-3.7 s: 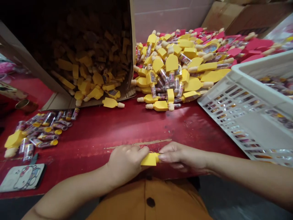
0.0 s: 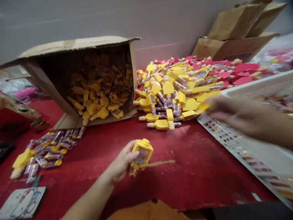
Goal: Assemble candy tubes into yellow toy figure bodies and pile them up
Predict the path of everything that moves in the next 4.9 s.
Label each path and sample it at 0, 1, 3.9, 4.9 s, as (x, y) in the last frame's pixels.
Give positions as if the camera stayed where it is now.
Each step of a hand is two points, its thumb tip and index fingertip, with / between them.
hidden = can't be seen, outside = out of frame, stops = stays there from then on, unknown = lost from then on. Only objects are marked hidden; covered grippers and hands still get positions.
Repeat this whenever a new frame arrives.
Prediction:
yellow toy figure body: (141, 155) outside (186, 83) (186, 83)
candy tube with yellow cap: (208, 106) outside (193, 95) (193, 95)
yellow toy figure body: hidden hidden (129, 140) (146, 180)
left hand: (141, 153)/(143, 144) outside (131, 140)/(134, 133) (154, 194)/(151, 177)
right hand: (211, 117)/(202, 116) outside (251, 79)/(253, 89) (174, 179)/(169, 167)

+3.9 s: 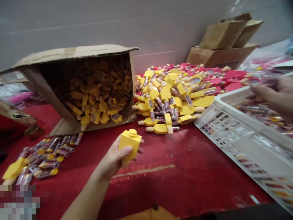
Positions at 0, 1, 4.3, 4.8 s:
yellow toy figure body: (130, 145) (147, 186) hidden hidden
yellow toy figure body: hidden hidden (121, 130) (127, 142)
left hand: (133, 145)/(134, 138) (156, 200)/(152, 182) (123, 134)/(115, 126) (127, 132)/(135, 134)
right hand: (240, 86)/(242, 95) (175, 183)/(170, 171) unknown

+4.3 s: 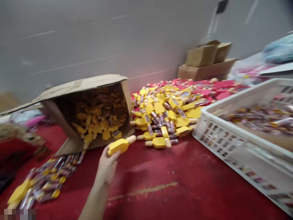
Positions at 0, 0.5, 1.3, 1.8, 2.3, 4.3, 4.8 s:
yellow toy figure body: (119, 147) (123, 158) (145, 189) (152, 188) (144, 174) hidden hidden
candy tube with yellow cap: hidden hidden (159, 190) (166, 188) (157, 173) hidden hidden
yellow toy figure body: (88, 139) (88, 139) (88, 139) (88, 139) (88, 139) hidden outside
left hand: (120, 150)/(114, 143) (122, 148)/(130, 150) (156, 210)/(146, 194) (158, 196)/(151, 188) (143, 172)/(143, 163) unknown

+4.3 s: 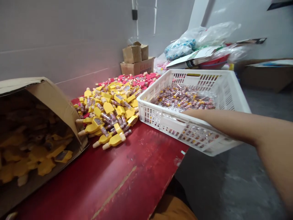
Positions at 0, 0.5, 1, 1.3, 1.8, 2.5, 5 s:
yellow toy figure body: hidden outside (89, 216) outside outside (113, 209) (111, 131)
candy tube with yellow cap: hidden hidden (131, 149) (119, 188) (126, 204) (126, 195) (118, 141)
yellow toy figure body: (63, 157) (63, 157) (63, 157) (63, 157) (63, 157) (63, 157) (126, 209)

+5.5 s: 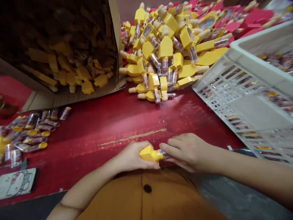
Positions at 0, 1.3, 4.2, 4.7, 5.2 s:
yellow toy figure body: (148, 155) (145, 148) hidden hidden hidden
candy tube with yellow cap: (165, 155) (158, 148) hidden hidden hidden
yellow toy figure body: (87, 87) (87, 87) hidden (142, 151) (142, 142)
left hand: (159, 168)/(151, 156) (153, 154)/(145, 147) unknown
right hand: (167, 156)/(164, 150) (155, 153)/(159, 147) unknown

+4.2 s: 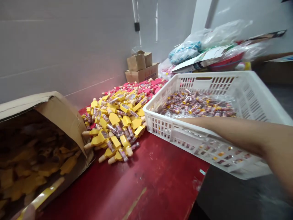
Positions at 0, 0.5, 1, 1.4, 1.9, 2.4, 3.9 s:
yellow toy figure body: hidden outside outside outside outside outside (95, 137)
candy tube with yellow cap: hidden hidden (135, 192) outside outside outside (114, 134)

